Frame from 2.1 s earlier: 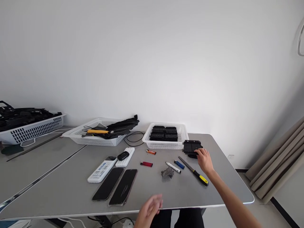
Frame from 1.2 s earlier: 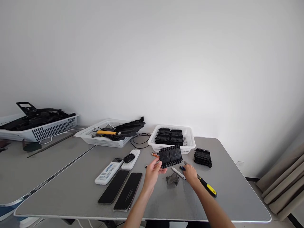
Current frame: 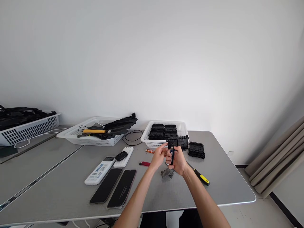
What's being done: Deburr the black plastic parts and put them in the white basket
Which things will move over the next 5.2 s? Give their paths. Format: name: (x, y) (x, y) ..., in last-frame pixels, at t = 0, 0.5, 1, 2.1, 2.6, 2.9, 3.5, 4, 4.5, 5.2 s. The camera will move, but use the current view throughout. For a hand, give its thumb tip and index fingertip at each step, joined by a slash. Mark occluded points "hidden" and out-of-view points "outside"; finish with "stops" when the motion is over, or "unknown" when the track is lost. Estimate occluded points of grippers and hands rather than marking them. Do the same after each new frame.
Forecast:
blue lighter: (172, 156) (173, 156) (175, 155) (185, 153) (175, 155) (184, 154) (192, 147) (191, 146) (188, 149) (180, 150)
left hand: (169, 147)/(170, 143) (169, 149)/(173, 145) (170, 148)/(173, 145) (170, 147)/(170, 143) (171, 149)/(173, 144) (168, 147)/(168, 142) (171, 148)/(169, 143) (172, 147)/(172, 143) (174, 150)/(173, 146) (175, 150)/(175, 146)
right hand: (173, 148)/(171, 156) (172, 148)/(172, 154) (174, 148)/(174, 153) (185, 146)/(185, 151) (175, 147)/(174, 154) (180, 147)/(183, 152) (184, 144)/(189, 150) (183, 146)/(187, 150) (186, 142)/(186, 150) (178, 144)/(178, 149)

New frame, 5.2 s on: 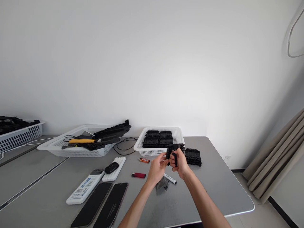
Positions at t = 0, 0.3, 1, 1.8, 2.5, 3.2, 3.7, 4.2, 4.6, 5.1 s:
black plastic part: (175, 149) (175, 149) (175, 150) (165, 133) (167, 135) (169, 139) (168, 136) (171, 137) (172, 137) (169, 137)
blue lighter: (175, 159) (177, 158) (174, 159) (181, 137) (178, 139) (180, 139) (171, 141) (167, 145) (168, 145) (174, 142)
left hand: (170, 158)/(170, 154) (170, 159)/(170, 153) (169, 159)/(170, 155) (165, 137)/(163, 137) (168, 138)/(166, 137) (164, 138)/(163, 136) (164, 138)/(162, 137) (165, 138)/(165, 137) (165, 139)/(166, 137) (163, 137)/(162, 136)
right hand: (174, 152)/(174, 158) (177, 151)/(175, 157) (173, 151)/(173, 158) (173, 137)/(175, 137) (172, 137)/(173, 140) (176, 135)/(176, 139) (171, 136)/(169, 141) (166, 140)/(166, 145) (168, 140)/(167, 144) (174, 138)/(174, 142)

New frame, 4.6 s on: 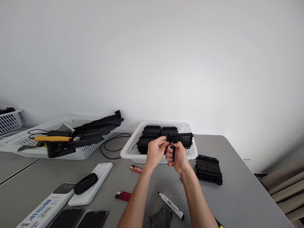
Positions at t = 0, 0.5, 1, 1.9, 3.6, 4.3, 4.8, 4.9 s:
black plastic part: (180, 140) (175, 139) (176, 139) (169, 132) (170, 136) (175, 138) stops
blue lighter: (173, 153) (182, 149) (182, 148) (186, 142) hidden (176, 151) (177, 150) (179, 149)
left hand: (169, 142)/(171, 139) (166, 140)/(164, 137) (166, 140)/(164, 137) (163, 138)/(157, 134) (167, 141)/(166, 138) (170, 145)/(169, 142) stops
right hand: (173, 145)/(172, 151) (183, 142)/(182, 148) (183, 142)/(183, 148) (176, 138)/(182, 145) (174, 140)/(174, 148) (175, 144)/(174, 150) (177, 143)/(176, 149) (179, 143)/(178, 148)

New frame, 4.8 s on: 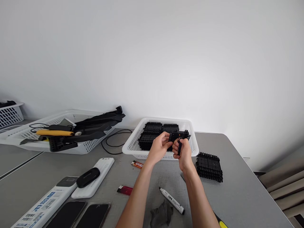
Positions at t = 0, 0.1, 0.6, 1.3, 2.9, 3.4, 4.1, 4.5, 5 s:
black plastic part: (179, 136) (179, 136) (179, 135) (168, 138) (176, 128) (183, 130) (184, 132) (177, 128) (178, 129)
blue lighter: (180, 147) (181, 146) (178, 147) (187, 140) (178, 147) (177, 149) (178, 148) (185, 145) (184, 146)
left hand: (173, 142)/(171, 139) (173, 142)/(171, 139) (173, 142)/(172, 138) (164, 134)/(163, 128) (170, 135)/(167, 130) (172, 139)/(172, 133) (173, 139)/(173, 133) (168, 135)/(166, 130) (169, 136)/(167, 132)

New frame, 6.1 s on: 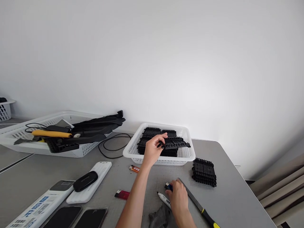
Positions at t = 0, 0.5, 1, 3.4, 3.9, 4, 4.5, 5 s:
black plastic part: (174, 143) (175, 143) (169, 139) hidden hidden hidden (185, 141) (181, 142)
blue lighter: (169, 187) (174, 191) stops
metal file with yellow and black handle: (198, 205) (198, 203) (215, 182) hidden hidden hidden (207, 145) (199, 145)
left hand: (166, 144)/(163, 146) (163, 145)/(163, 148) (160, 141)/(157, 145) unknown
right hand: (170, 194)/(168, 188) (207, 218)/(205, 212) (217, 193)/(209, 196) unknown

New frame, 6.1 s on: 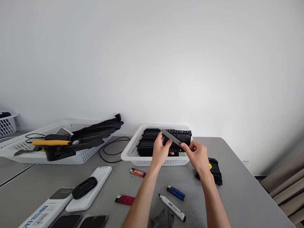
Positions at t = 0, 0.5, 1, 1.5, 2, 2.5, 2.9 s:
metal file with yellow and black handle: (184, 148) (187, 146) (192, 144) (195, 142) (199, 142) (196, 143) (191, 145)
right hand: (184, 143)/(195, 153) (187, 142)/(197, 153) (190, 141)/(200, 152) (194, 139)/(203, 151) (197, 138)/(204, 151) (193, 139)/(202, 151) (188, 141)/(199, 152)

